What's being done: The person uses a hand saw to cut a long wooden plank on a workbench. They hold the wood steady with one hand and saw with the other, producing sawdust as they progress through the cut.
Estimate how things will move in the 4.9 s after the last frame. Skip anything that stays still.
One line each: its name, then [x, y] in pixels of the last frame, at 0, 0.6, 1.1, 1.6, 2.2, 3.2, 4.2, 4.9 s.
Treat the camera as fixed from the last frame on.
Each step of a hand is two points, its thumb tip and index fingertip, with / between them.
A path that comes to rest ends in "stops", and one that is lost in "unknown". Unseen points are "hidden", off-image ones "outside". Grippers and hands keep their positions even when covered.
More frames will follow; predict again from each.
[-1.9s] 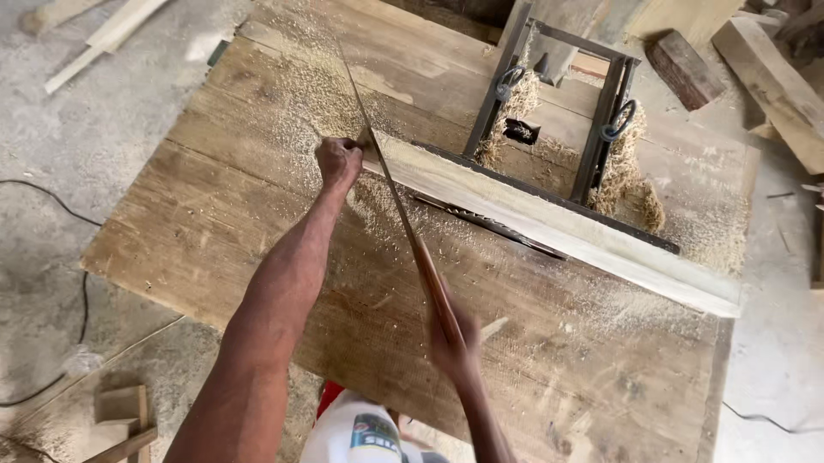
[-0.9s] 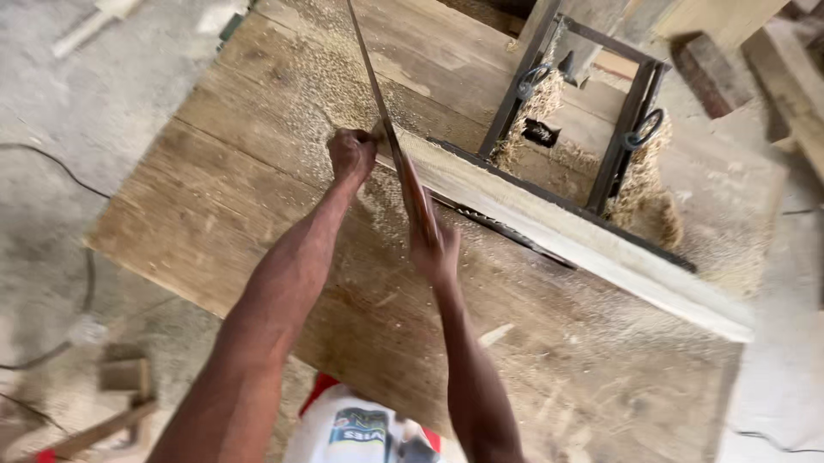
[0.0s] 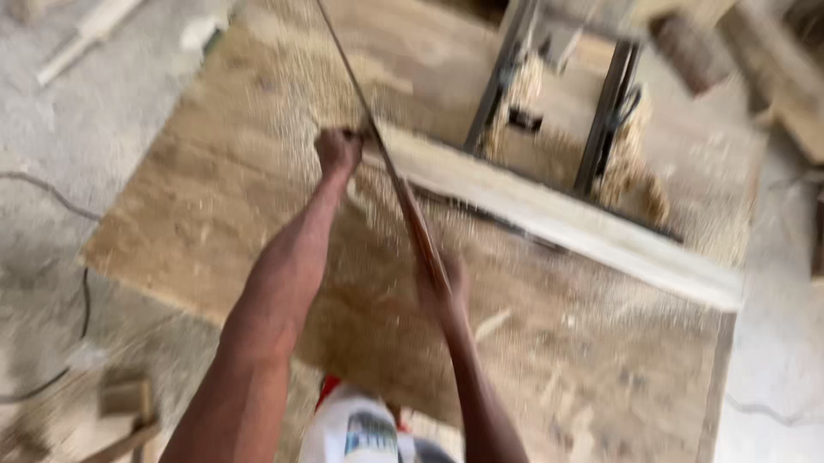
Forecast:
hand saw with brown wooden handle: [384, 157] [379, 140] [361, 95] [394, 170] [412, 207] [402, 198] [374, 121] [364, 100]
long pale wooden plank: [547, 215] [542, 214] [547, 219] [541, 221] [526, 212] [552, 216] [549, 219] [548, 223]
right hand: [427, 262]/[428, 235] [414, 243]/[413, 227] [397, 193]/[395, 180] [417, 242]/[417, 244] [428, 261]/[426, 257] [441, 298]/[444, 275] [408, 219]/[412, 193] [390, 186]/[389, 173]

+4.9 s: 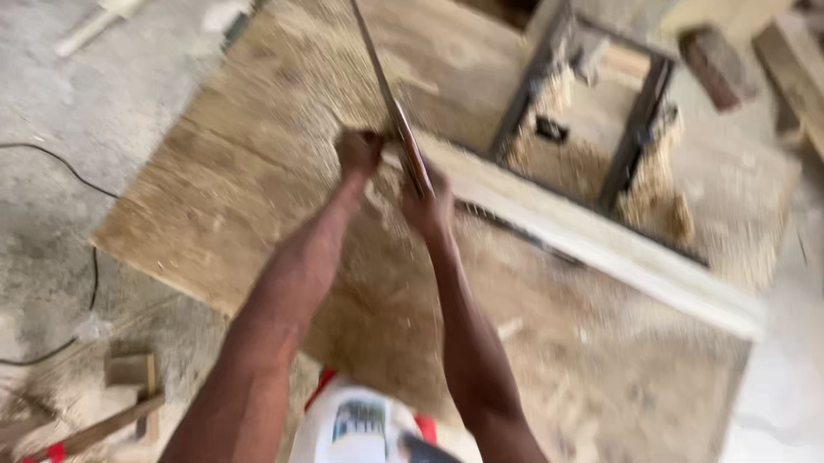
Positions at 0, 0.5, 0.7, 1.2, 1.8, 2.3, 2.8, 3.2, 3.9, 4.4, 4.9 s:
hand saw with brown wooden handle: [389, 96] [419, 206] [386, 96] [395, 127] [404, 152] [439, 283] [429, 249] [381, 93] [389, 116] [384, 110] [402, 148]
left hand: [388, 134]/[385, 144] [375, 138]/[371, 131] [384, 131]/[389, 136] [384, 127]/[382, 125] [379, 125]/[378, 128] [375, 126]/[372, 125] [373, 126]/[376, 132] [378, 127]/[381, 140] [374, 135]/[377, 144] [376, 132]/[382, 133] [390, 154]/[394, 160]
right hand: [409, 187]/[409, 173] [446, 298]/[444, 277] [411, 199]/[413, 175] [426, 230]/[425, 211] [430, 260]/[437, 225] [465, 382]/[466, 352] [457, 355]/[460, 324] [408, 186]/[406, 158] [409, 206]/[408, 188] [417, 215]/[422, 185] [427, 255]/[429, 227]

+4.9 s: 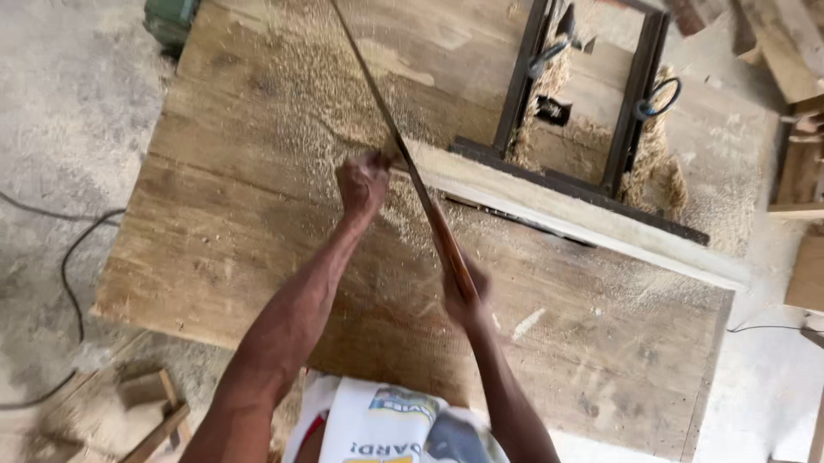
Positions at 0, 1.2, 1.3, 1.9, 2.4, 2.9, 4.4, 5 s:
hand saw with brown wooden handle: [407, 157] [622, 404] [619, 414] [617, 402] stops
long pale wooden plank: [566, 216] [584, 224] [584, 224] [584, 224] [584, 224] [578, 204] [730, 217] outside
small wooden offcut block: [384, 159] [488, 318] [513, 329] [501, 350] [640, 144] [629, 131] stops
left hand: [385, 151]/[388, 156] [480, 298]/[486, 289] [506, 315]/[515, 306] [496, 338]/[507, 335] [528, 174]/[535, 134] [418, 149]/[438, 107] [589, 142]/[647, 116] [726, 392]/[777, 361]
right hand: [449, 265]/[448, 238] [452, 360]/[505, 361] [457, 350]/[495, 351] [448, 421]/[443, 401] [491, 411]/[492, 398] [488, 415]/[490, 403] [619, 190]/[695, 161] outside

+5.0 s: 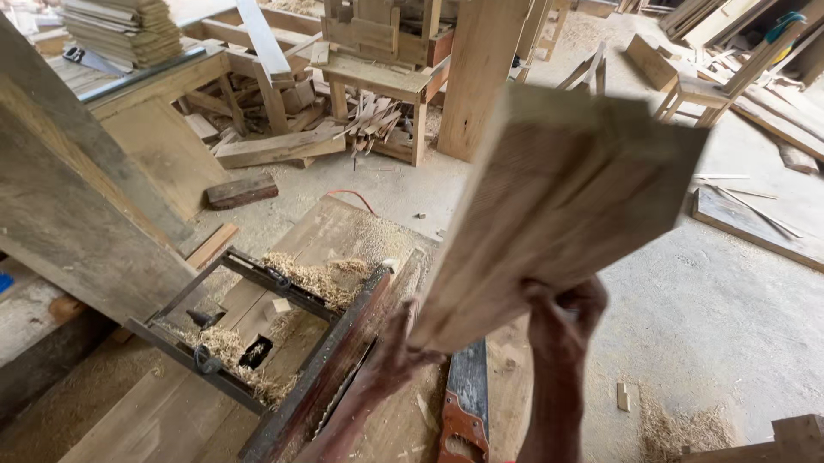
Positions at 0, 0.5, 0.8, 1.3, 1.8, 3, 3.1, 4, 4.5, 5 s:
hand saw with brown wooden handle: [467, 379] [467, 379] [469, 350] [469, 352] [473, 353] [509, 330] [513, 336] [447, 334] [456, 308] [443, 340]
long pale wooden plank: [541, 219] [503, 281] [351, 359] [319, 383] [320, 383] [356, 339] [351, 350] [352, 368] [364, 347] [369, 347]
left hand: [439, 331]/[422, 296] [414, 377]/[389, 369] [338, 381]/[313, 382] [300, 412]/[277, 413] [314, 397]/[298, 396] [337, 356]/[325, 336] [331, 368]/[319, 348] [386, 287]/[377, 290] [388, 268]/[385, 284] [392, 261]/[381, 284]
right hand: [524, 276]/[538, 290] [556, 299]/[548, 299] [446, 462]/[450, 431] outside/[451, 432] outside/[448, 421] [536, 424]/[546, 388] [534, 430]/[545, 394] [497, 440]/[500, 415] [508, 421]/[511, 396] [499, 451]/[501, 424]

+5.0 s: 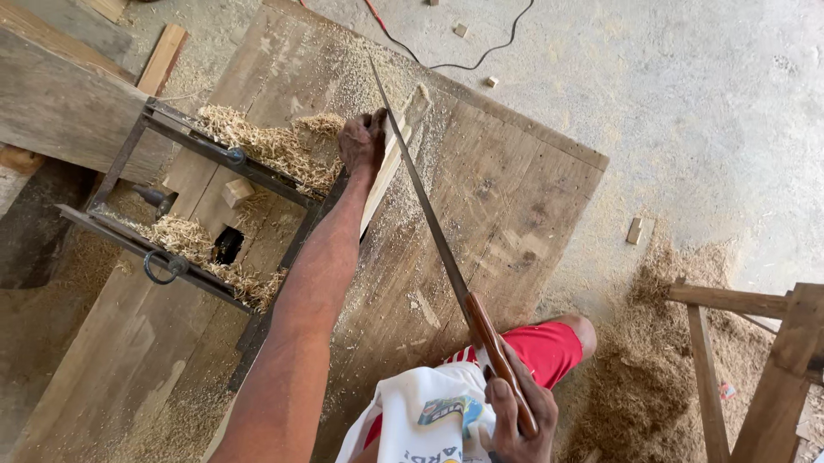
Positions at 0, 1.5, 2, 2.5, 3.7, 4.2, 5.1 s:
hand saw with brown wooden handle: [447, 257] [422, 214] [395, 136] [415, 193] [433, 238] [440, 265] [390, 127]
long pale wooden plank: [360, 225] [353, 236] [342, 250] [333, 262] [330, 268] [327, 279] [324, 281]
left hand: [384, 104]/[371, 135] [379, 112]/[375, 140] [381, 108]/[369, 140] [372, 186]/[347, 165] [370, 190]/[341, 162] [372, 186]/[345, 162] [374, 186]/[338, 162]
right hand: [504, 383]/[510, 346] [449, 304]/[456, 268] [417, 209]/[422, 186] [432, 257]/[436, 228] [463, 331]/[470, 297] [481, 383]/[486, 356] [416, 206]/[420, 181]

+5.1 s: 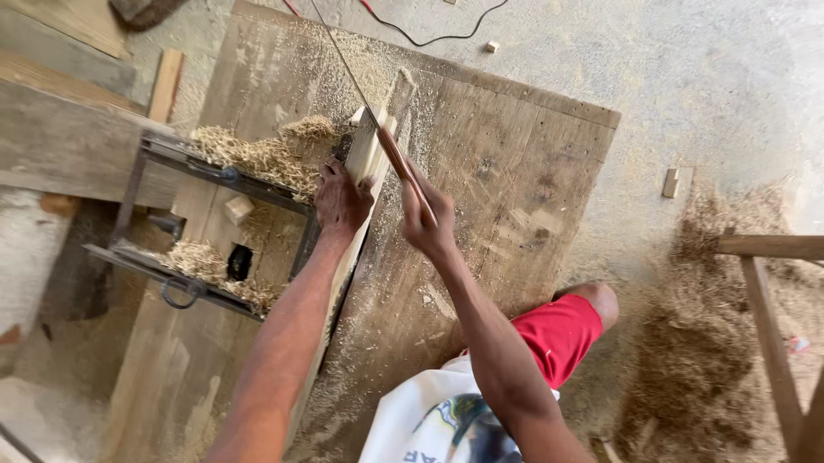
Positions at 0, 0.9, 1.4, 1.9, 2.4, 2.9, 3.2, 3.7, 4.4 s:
hand saw with brown wooden handle: [373, 118] [396, 159] [355, 88] [388, 149] [375, 114] [376, 111] [376, 111] [369, 102] [368, 104]
long pale wooden plank: [337, 283] [337, 276] [333, 282] [335, 282] [343, 258] [352, 225] [358, 207] [357, 187] [365, 180]
left hand: [373, 180]/[333, 162] [369, 175]/[333, 153] [370, 177]/[338, 159] [371, 184]/[332, 165] [375, 168]/[336, 149] [376, 164]/[339, 152] [376, 161]/[338, 147] stops
right hand: [413, 196]/[414, 169] [437, 249]/[437, 220] [400, 182]/[401, 159] [428, 215]/[422, 196] [399, 178]/[402, 152] [398, 174]/[400, 149] [396, 173]/[399, 148] [392, 174]/[395, 144] [394, 182]/[396, 153]

